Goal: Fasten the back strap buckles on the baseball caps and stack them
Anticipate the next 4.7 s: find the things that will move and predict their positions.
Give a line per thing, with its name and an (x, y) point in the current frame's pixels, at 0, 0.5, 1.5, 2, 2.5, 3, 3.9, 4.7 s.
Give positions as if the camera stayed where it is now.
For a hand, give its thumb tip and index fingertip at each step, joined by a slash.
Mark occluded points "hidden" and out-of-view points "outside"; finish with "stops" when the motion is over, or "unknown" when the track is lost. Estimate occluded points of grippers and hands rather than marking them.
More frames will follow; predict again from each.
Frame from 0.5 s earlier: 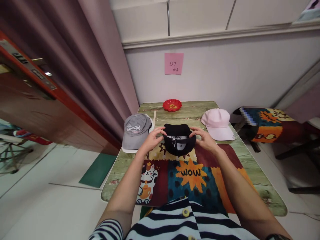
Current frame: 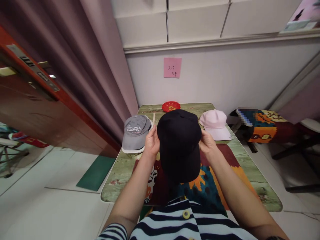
black baseball cap: (179, 143) (180, 152) (225, 86) (219, 107) (214, 122) (214, 122) (216, 125) (216, 125)
left hand: (157, 125)/(165, 124) (160, 140)/(174, 137) (173, 160)/(174, 161) (174, 159)/(174, 161) (174, 159)/(174, 161) (174, 160)/(174, 162) (173, 161)/(173, 160) (136, 122)/(134, 121)
right hand: (195, 128)/(191, 129) (196, 139)/(190, 136) (235, 111)/(233, 108) unknown

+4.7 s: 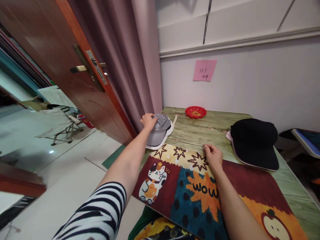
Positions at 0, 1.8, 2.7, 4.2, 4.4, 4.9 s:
gray "Always" baseball cap: (158, 129) (201, 151) (200, 144) (206, 146) (207, 146) (204, 144)
left hand: (157, 118)/(155, 117) (183, 131)/(188, 131) (198, 133)/(195, 136) (208, 138)/(205, 135) (208, 138)/(209, 134) (202, 134)/(202, 131)
right hand: (205, 146)/(204, 147) (218, 142)/(213, 139) (213, 143)/(206, 142) (205, 132)/(208, 139) (207, 131)/(209, 137) (214, 127)/(209, 131)

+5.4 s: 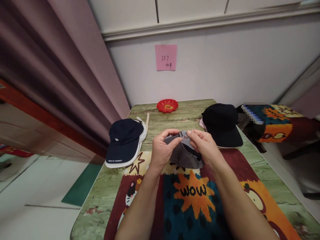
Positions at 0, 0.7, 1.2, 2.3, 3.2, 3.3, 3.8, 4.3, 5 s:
gray "Always" baseball cap: (183, 151) (185, 151) (183, 151) (181, 150) (179, 142) (178, 142) (179, 142) (179, 144) (181, 144)
left hand: (182, 138)/(179, 134) (183, 142)/(182, 137) (180, 141)/(175, 139) (176, 137)/(175, 139) (176, 137)/(173, 138) (179, 138)/(175, 139) (183, 143)/(182, 141) (181, 141)/(177, 143) (184, 142)/(179, 140)
right hand: (186, 131)/(190, 141) (184, 135)/(189, 145) (178, 143)/(178, 136) (179, 144)/(178, 139) (185, 136)/(186, 134) (179, 139)/(179, 136) (183, 136)/(182, 138) (184, 132)/(185, 136) (184, 133)/(186, 137)

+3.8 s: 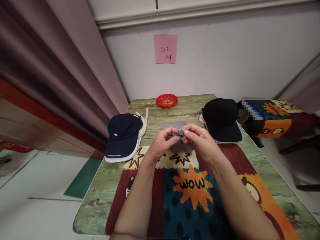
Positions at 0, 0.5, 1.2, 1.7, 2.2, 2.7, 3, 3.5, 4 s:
left hand: (183, 138)/(181, 136) (180, 136)/(177, 138) (183, 137)/(178, 135) (184, 137)/(183, 134) (182, 137)/(181, 135) (178, 137)/(176, 136) (174, 135)/(171, 138) (175, 135)/(175, 134) (175, 137)/(174, 139)
right hand: (182, 131)/(181, 133) (183, 127)/(184, 131) (184, 128)/(186, 132) (183, 131)/(186, 135) (179, 137)/(182, 132) (178, 139)/(177, 133) (181, 138)/(178, 133) (183, 137)/(176, 133) (183, 134)/(186, 141)

